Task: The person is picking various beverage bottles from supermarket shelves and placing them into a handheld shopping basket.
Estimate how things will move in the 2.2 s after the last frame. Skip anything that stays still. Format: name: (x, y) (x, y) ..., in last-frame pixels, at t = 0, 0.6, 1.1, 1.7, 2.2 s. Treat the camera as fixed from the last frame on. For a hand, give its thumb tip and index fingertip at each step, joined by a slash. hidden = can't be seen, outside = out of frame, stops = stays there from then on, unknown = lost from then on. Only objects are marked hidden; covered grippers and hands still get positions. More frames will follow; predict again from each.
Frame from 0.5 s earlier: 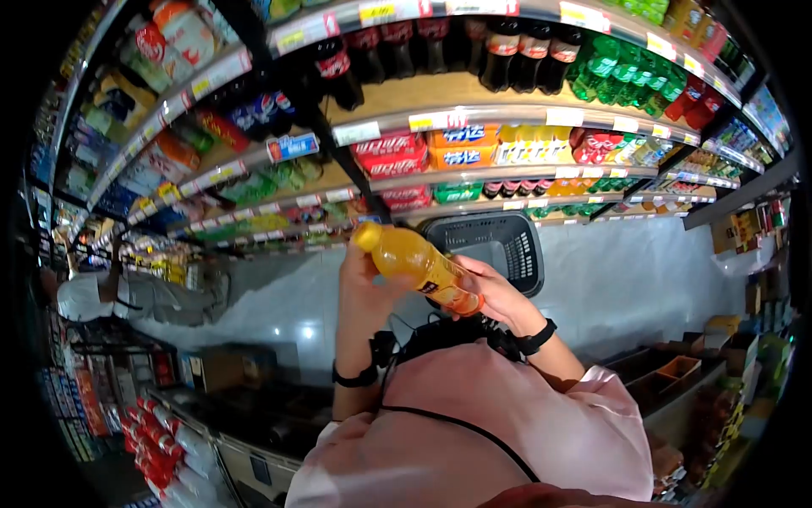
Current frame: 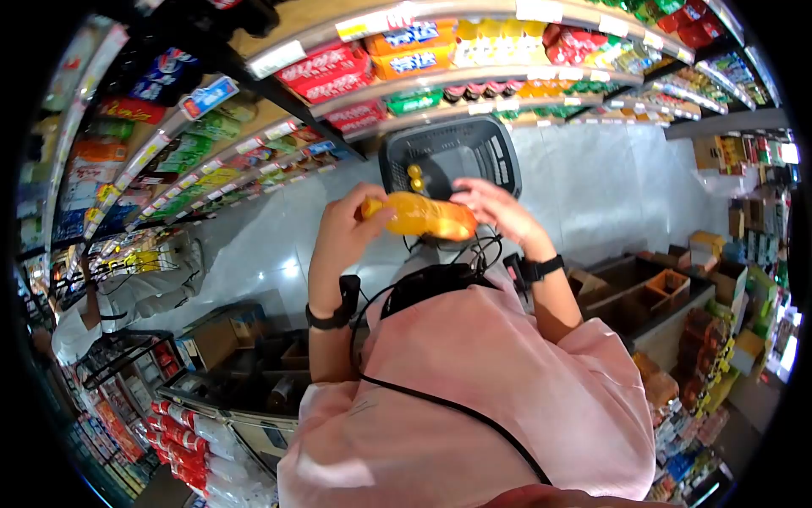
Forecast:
orange juice bottle with yellow cap: (421, 216) (431, 196) (421, 204) (425, 198) (425, 198)
left hand: (394, 217)/(384, 206) (433, 207)/(430, 203) (427, 207)/(420, 196) (440, 199)/(435, 197) (432, 112)/(439, 99)
right hand: (472, 205)/(456, 193) (501, 291)/(510, 280) (517, 289)/(520, 280) (515, 283)/(521, 275) (502, 268)/(501, 270)

